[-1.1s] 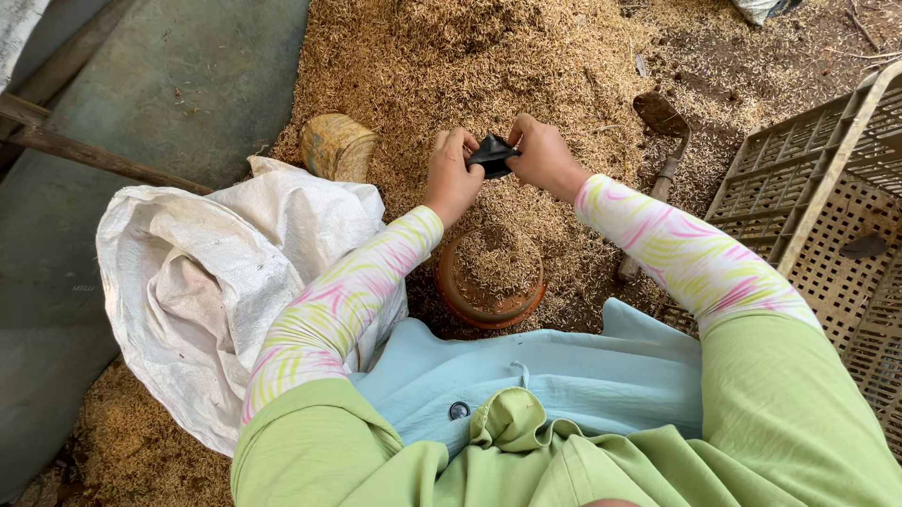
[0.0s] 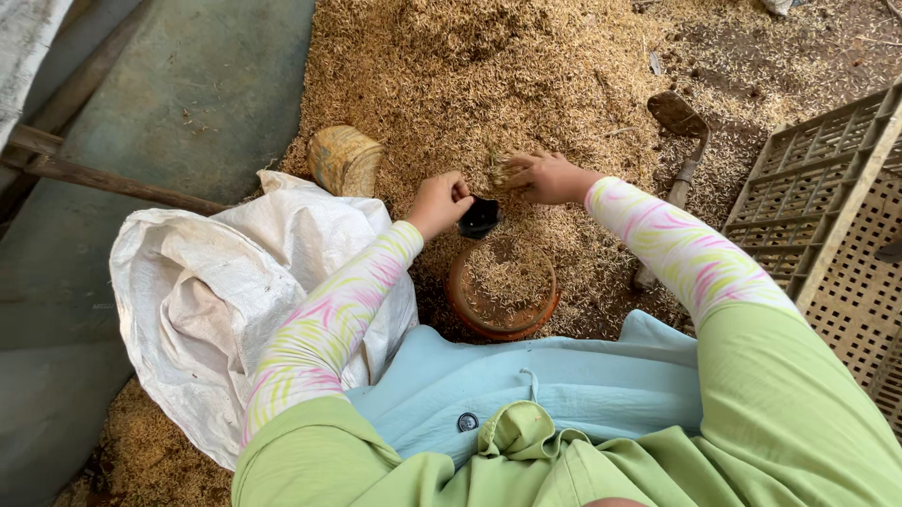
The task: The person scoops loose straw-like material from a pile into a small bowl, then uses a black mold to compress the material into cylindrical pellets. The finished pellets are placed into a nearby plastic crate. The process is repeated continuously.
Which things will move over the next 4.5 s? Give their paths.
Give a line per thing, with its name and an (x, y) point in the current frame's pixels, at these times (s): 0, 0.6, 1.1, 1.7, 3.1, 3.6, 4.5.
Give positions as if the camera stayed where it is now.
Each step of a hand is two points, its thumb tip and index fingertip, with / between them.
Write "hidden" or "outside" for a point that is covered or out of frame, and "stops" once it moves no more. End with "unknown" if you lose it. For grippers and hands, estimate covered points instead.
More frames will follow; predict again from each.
small black plastic bag mold: (478, 217) (496, 192) (497, 211) (492, 207) (501, 207) (493, 200) (489, 199)
thin pale twig: hidden hidden (569, 159) (551, 157) (605, 314) stops
left hand: (469, 200)/(462, 196) (483, 193)/(495, 188) (488, 206)/(488, 193) (478, 208)/(490, 201) (487, 203)/(494, 195) (480, 202)/(487, 199) (478, 208)/(479, 201)
right hand: (521, 201)/(499, 186) (532, 179)/(536, 147) (499, 185)/(504, 155) (557, 167)/(539, 163) (547, 181)/(548, 186) (520, 198)/(515, 169) (517, 159)/(501, 164)

